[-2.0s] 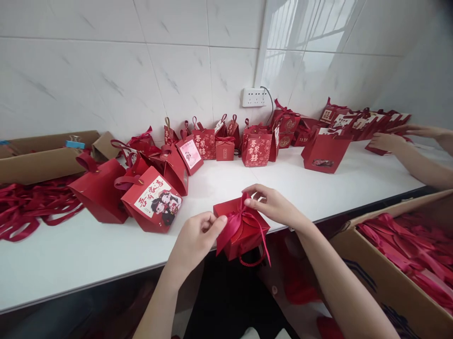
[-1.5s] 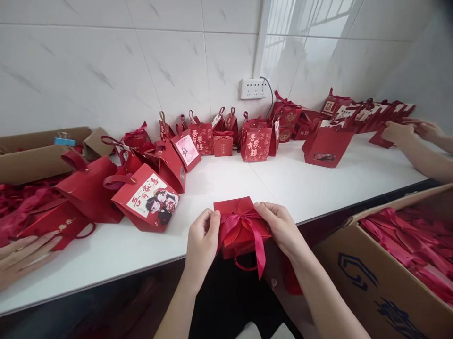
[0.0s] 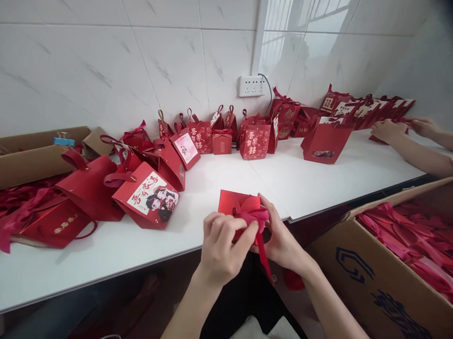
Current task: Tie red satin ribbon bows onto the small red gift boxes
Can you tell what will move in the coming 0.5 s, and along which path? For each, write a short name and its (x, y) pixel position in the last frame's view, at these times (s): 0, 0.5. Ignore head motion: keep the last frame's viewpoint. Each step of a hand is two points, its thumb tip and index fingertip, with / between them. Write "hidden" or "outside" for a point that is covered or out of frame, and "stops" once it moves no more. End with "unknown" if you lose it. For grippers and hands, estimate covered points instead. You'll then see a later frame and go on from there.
left hand: (247, 226)/(254, 222) (231, 208)/(231, 211)
right hand: (246, 244)/(259, 193) (253, 245)/(269, 193)

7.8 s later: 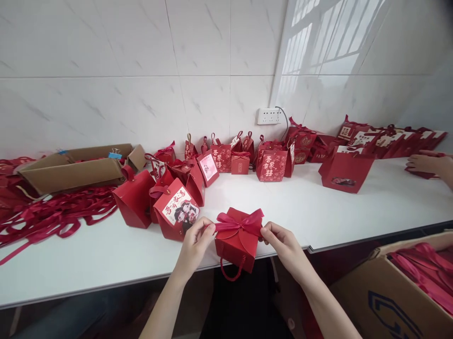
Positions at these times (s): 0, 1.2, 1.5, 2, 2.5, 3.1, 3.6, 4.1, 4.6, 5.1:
small red gift box with cord handle: (238, 241) (239, 245) (240, 242) (237, 241) (239, 243) (239, 229) (240, 228) (238, 231) stops
red satin ribbon: (239, 224) (239, 214) (245, 226) (241, 226) (239, 230) (238, 215) (238, 214) (238, 220) (235, 212) (233, 211)
left hand: (214, 224)/(211, 236) (215, 146)/(221, 143) (199, 193)/(201, 189) (224, 215)/(221, 219) (218, 223)/(204, 237) (221, 211)/(214, 225) (225, 217)/(213, 230) (220, 221)/(210, 233) (225, 213)/(223, 215) (222, 218)/(224, 220)
right hand: (261, 225)/(267, 242) (255, 131)/(263, 144) (331, 207)/(333, 233) (261, 235)/(266, 244) (264, 234)/(272, 247) (256, 223)/(264, 243) (262, 206)/(264, 220) (265, 218)/(271, 234) (243, 203)/(239, 215) (236, 207)/(235, 214)

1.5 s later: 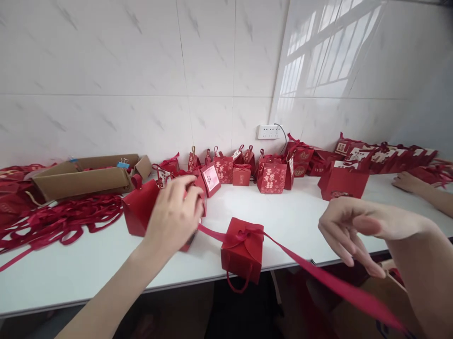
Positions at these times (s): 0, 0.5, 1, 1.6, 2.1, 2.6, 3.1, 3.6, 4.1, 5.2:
small red gift box with cord handle: (243, 250) (240, 249) (242, 252) (242, 237) (242, 237) (241, 240) (243, 240) (242, 242) stops
red satin ribbon: (248, 234) (243, 235) (241, 239) (241, 225) (241, 224) (240, 229) (238, 221) (236, 220) (237, 219) (235, 224)
left hand: (206, 201)/(206, 198) (227, 224)/(224, 228) (221, 231)/(208, 245) (224, 220)/(217, 234) (228, 226)/(216, 239) (223, 230)/(213, 243) (229, 221)/(226, 224) (226, 226)/(227, 229) (237, 215)/(235, 220) (227, 227)/(220, 233)
right hand: (325, 215)/(330, 241) (263, 245)/(268, 254) (266, 243)/(274, 257) (258, 232)/(266, 253) (263, 216)/(266, 230) (266, 228)/(272, 244) (246, 212)/(241, 224) (239, 216)/(237, 223) (238, 219)/(234, 223) (240, 216)/(237, 219)

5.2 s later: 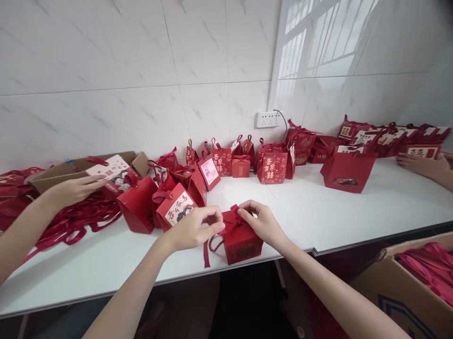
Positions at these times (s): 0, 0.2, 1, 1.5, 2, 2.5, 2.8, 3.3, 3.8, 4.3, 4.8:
small red gift box with cord handle: (241, 238) (241, 240) (241, 242) (242, 242) (241, 245) (240, 243) (241, 243) (244, 248) (244, 248) (245, 247) (241, 244)
red satin ribbon: (234, 218) (233, 218) (233, 216) (237, 216) (238, 221) (239, 225) (239, 228) (231, 234) (229, 236) (232, 235) (237, 231)
left hand: (224, 223)/(218, 229) (232, 215)/(226, 222) (227, 218)/(234, 218) (236, 213)/(243, 221) (232, 215)/(234, 231) (225, 221)/(227, 230) (220, 230)/(221, 235) (226, 239)/(230, 236) (230, 245)/(232, 246) (230, 246)/(230, 252) (229, 237)/(219, 251)
right hand: (239, 209)/(236, 213) (237, 212)/(234, 216) (237, 212)/(234, 217) (239, 212)/(237, 217) (242, 219)/(245, 223) (253, 220)/(251, 227) (260, 221)/(259, 229) (225, 229)/(229, 231) (228, 235)/(226, 239) (225, 229)/(217, 228) (244, 217)/(260, 229)

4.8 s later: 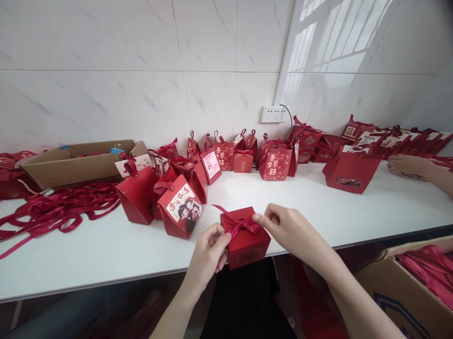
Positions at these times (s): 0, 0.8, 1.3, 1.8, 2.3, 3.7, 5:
red satin ribbon: (241, 225) (239, 222) (240, 225) (246, 222) (250, 221) (255, 220) (249, 221)
left hand: (233, 231)/(222, 244) (228, 230)/(217, 239) (225, 232)/(215, 240) (233, 215)/(234, 219) (243, 222)/(247, 224) (239, 221)/(258, 218) (240, 221)/(250, 206)
right hand: (249, 212)/(264, 224) (255, 219)/(261, 229) (261, 222)/(265, 230) (256, 208)/(257, 219) (250, 212)/(253, 214) (266, 214)/(270, 234) (257, 222)/(267, 234)

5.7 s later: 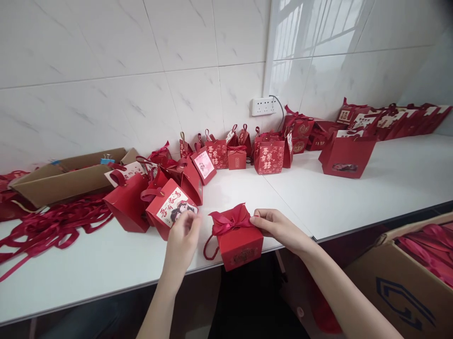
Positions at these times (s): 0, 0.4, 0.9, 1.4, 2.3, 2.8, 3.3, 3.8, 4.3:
small red gift box with cord handle: (239, 239) (239, 239) (240, 240) (240, 238) (236, 221) (233, 227) (236, 227) (229, 226) (228, 225)
red satin ribbon: (232, 223) (233, 223) (236, 226) (236, 225) (234, 209) (233, 214) (235, 219) (229, 217) (230, 217)
left hand: (204, 214)/(204, 223) (219, 225)/(211, 243) (217, 233)/(213, 249) (216, 235)/(215, 248) (211, 213)/(212, 210) (213, 217)/(210, 210) (224, 235)/(226, 223) (226, 242)/(232, 232) (231, 247)/(237, 238)
right hand: (248, 217)/(259, 227) (249, 216)/(261, 227) (255, 215)/(270, 225) (257, 216)/(271, 228) (264, 235)/(259, 250) (249, 216)/(260, 232) (240, 232)/(249, 261) (240, 231)/(245, 258) (236, 247)/(239, 270)

